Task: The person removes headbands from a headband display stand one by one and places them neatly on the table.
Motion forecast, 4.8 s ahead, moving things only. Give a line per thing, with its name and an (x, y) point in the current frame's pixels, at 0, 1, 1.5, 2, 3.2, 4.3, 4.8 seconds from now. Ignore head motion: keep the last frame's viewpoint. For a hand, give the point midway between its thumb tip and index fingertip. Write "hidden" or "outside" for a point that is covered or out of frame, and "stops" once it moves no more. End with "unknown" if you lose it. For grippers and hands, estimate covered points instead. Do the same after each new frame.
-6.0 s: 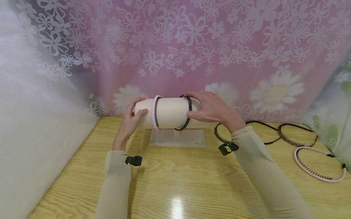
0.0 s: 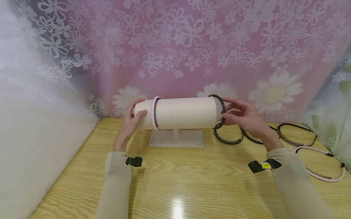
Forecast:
black toothed headband: (220, 112) (224, 113) (227, 114) (231, 117) (249, 131) (266, 153) (266, 157)
right hand: (225, 107) (231, 109) (235, 110) (240, 113) (256, 130) (265, 149) (264, 154)

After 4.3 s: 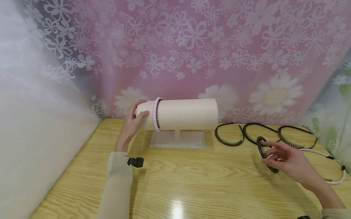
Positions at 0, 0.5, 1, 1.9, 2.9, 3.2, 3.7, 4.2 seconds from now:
black toothed headband: (267, 154) (267, 158) (268, 159) (269, 161) (272, 161) stops
right hand: (266, 151) (265, 155) (263, 159) (261, 162) (265, 163) (268, 163) (267, 156) (265, 144)

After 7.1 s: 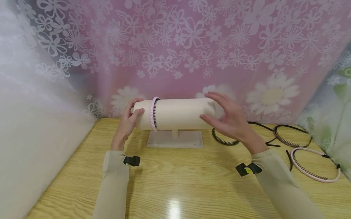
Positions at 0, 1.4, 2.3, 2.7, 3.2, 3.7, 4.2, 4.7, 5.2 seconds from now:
pink toothed headband: (154, 114) (154, 114) (154, 114) (154, 114) (153, 114) (155, 114) (160, 114) (166, 114) (173, 114)
right hand: (207, 107) (176, 104) (163, 105) (160, 106) (156, 108) (158, 107) (163, 106) (168, 105) (174, 105)

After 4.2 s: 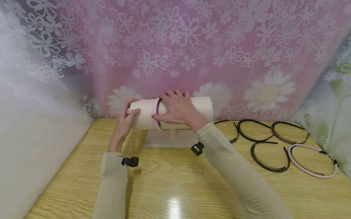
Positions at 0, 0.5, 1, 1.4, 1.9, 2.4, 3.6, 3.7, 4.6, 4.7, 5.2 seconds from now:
pink toothed headband: (157, 114) (163, 113) (170, 113) (173, 114) (176, 114) (178, 114) (182, 113) (182, 113) (192, 113) (193, 113) (197, 112)
right hand: (160, 106) (165, 104) (171, 104) (173, 104) (175, 104) (178, 105) (181, 105) (182, 105) (192, 104) (193, 104) (197, 104)

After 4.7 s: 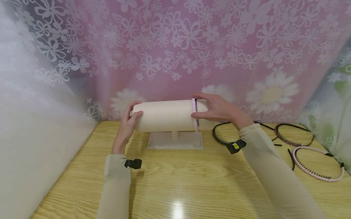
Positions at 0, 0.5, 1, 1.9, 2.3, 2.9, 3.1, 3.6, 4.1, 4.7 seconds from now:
pink toothed headband: (195, 115) (199, 114) (202, 114) (205, 114) (206, 114) (207, 113) (208, 113) (208, 113) (210, 114) (211, 113)
right hand: (194, 106) (199, 105) (202, 105) (205, 105) (206, 105) (208, 105) (209, 105) (209, 105) (209, 107) (212, 106)

